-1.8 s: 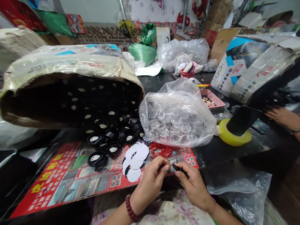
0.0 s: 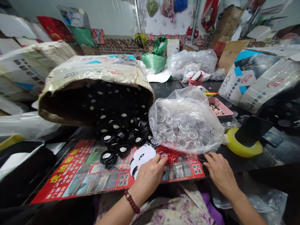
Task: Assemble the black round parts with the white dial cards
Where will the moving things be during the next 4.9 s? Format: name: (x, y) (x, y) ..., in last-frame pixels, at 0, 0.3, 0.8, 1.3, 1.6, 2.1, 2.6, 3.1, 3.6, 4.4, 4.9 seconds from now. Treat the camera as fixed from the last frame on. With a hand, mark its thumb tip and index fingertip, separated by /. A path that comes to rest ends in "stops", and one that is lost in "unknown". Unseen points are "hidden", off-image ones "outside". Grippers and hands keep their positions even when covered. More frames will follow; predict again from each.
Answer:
small black tweezers: (205, 162) (204, 161) (199, 163) (191, 173) (188, 177) (189, 178) (192, 178) (191, 179) (192, 180) (188, 171) (182, 165)
left hand: (164, 165)/(168, 159) (169, 162)/(172, 156) (171, 151)/(176, 150) (170, 152)/(170, 156) (171, 152)/(172, 154) (169, 153)/(171, 157) (167, 150)/(170, 152) (169, 153)/(169, 157) (170, 152)/(171, 156) (174, 153)/(173, 156) (176, 161)/(175, 148)
right hand: (205, 161)/(203, 155) (205, 155)/(203, 151) (203, 163)/(201, 167) (192, 177)/(187, 171) (188, 181)/(183, 174) (191, 184)/(186, 176) (192, 186)/(186, 175) (191, 185)/(186, 178) (192, 186)/(187, 179) (188, 173)/(184, 172) (179, 166)/(178, 170)

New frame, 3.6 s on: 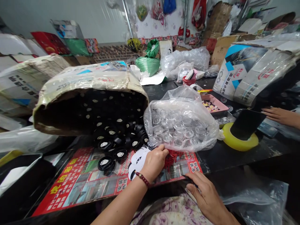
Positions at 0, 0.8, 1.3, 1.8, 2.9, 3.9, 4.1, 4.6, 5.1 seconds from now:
small black tweezers: (188, 179) (183, 170) (177, 165) (179, 169) (184, 163) (181, 134) (181, 138) (180, 153) (185, 152)
left hand: (166, 153)/(168, 157) (168, 154)/(168, 157) (170, 161)/(170, 148) (173, 166)/(170, 147) (150, 160)/(155, 157) (167, 161)/(172, 153) (175, 161)/(177, 155) (165, 172)/(170, 169) (170, 155)/(176, 152)
right hand: (187, 185)/(184, 178) (183, 173)/(180, 172) (174, 166)/(173, 170) (177, 170)/(175, 176) (184, 167)/(183, 163) (179, 136)/(178, 134) (180, 140)/(179, 137) (180, 154)/(177, 151) (184, 155)/(182, 152)

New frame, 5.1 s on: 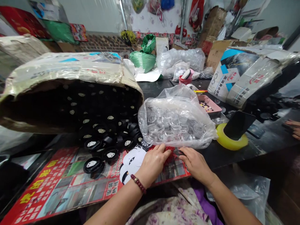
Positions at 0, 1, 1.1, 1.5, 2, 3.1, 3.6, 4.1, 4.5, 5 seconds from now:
small black tweezers: (181, 152) (184, 158) (183, 158) (183, 160) (179, 161) (187, 141) (188, 142) (198, 154) (182, 174) (206, 120)
left hand: (166, 155)/(171, 152) (167, 152)/(170, 154) (168, 152)/(170, 155) (168, 151)/(169, 155) (172, 159)/(171, 161) (167, 151)/(169, 152) (171, 148)/(174, 150) (165, 150)/(162, 155) (168, 168)/(170, 169) (148, 169)/(154, 160)
right hand: (180, 155)/(177, 152) (181, 160)/(179, 156) (181, 160)/(179, 157) (181, 162)/(179, 158) (176, 163)/(173, 160) (184, 142)/(181, 139) (185, 145)/(184, 140) (185, 157)/(185, 149) (176, 168)/(175, 173) (195, 119)/(193, 120)

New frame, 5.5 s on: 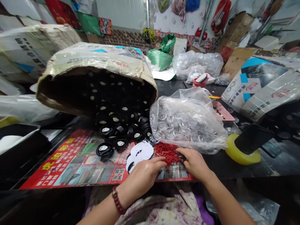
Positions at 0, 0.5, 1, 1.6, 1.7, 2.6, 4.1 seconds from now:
small black tweezers: (182, 157) (191, 157) (196, 155) (197, 155) (197, 154) (203, 158) (203, 158)
left hand: (158, 166)/(169, 165) (147, 174)/(157, 169) (145, 173)/(157, 171) (154, 177)/(164, 173) (157, 175)/(165, 171) (157, 159)/(164, 160) (146, 133)/(146, 126)
right hand: (185, 159)/(176, 150) (186, 158)/(186, 152) (194, 157)/(194, 151) (196, 156)/(195, 151) (197, 156)/(196, 151) (174, 166)/(171, 159) (155, 144)/(149, 137)

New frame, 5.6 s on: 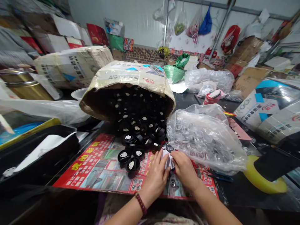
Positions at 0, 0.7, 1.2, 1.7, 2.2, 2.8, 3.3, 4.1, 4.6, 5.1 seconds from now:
black round case: (124, 156) (124, 156) (124, 156) (124, 156) (124, 156) (124, 156) (124, 156) (120, 155) (151, 173) (150, 168)
round dial card, black face and white back: hidden hidden hidden hidden (168, 164) (174, 161) (163, 171) (171, 165) (159, 182) (158, 171)
left hand: (167, 166)/(169, 154) (165, 168)/(168, 157) (162, 177)/(167, 164) (164, 178)/(166, 173) (162, 179)/(166, 169) (166, 172)/(168, 165) (164, 169)/(163, 161) (125, 153)/(123, 152) (155, 175)/(155, 167) (154, 166)/(150, 162)
right hand: (174, 158)/(168, 156) (175, 152)/(170, 146) (176, 162)/(169, 155) (172, 162)/(170, 159) (175, 165)/(171, 160) (175, 161)/(176, 150) (168, 178)/(169, 158) (170, 168)/(170, 173) (151, 184)/(157, 188) (156, 173)/(159, 173)

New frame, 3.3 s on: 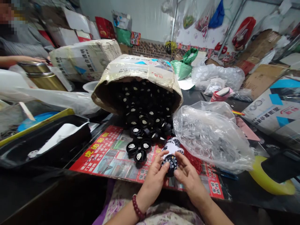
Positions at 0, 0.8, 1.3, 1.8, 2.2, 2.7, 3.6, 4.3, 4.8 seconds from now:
black round case: (132, 148) (127, 147) (157, 165) (156, 160) (160, 164) (165, 170) (165, 179) (160, 165) (160, 163)
round dial card, black face and white back: (170, 163) (178, 159) (165, 173) (164, 162) (169, 167) (167, 172) (167, 179) (161, 166) (161, 163)
left hand: (170, 161)/(169, 154) (133, 144)/(130, 143) (163, 166)/(162, 159) (161, 158)/(157, 154) (160, 161)/(162, 157) (166, 169)/(166, 166) (168, 180)/(168, 177) (162, 165)/(162, 165) (161, 162)/(164, 160)
right hand: (174, 170)/(175, 152) (177, 161)/(176, 165) (158, 174)/(163, 178) (163, 164)/(166, 165) (172, 163)/(170, 159) (171, 164)/(170, 166) (167, 182)/(166, 182) (185, 168)/(182, 172) (178, 163)/(178, 160)

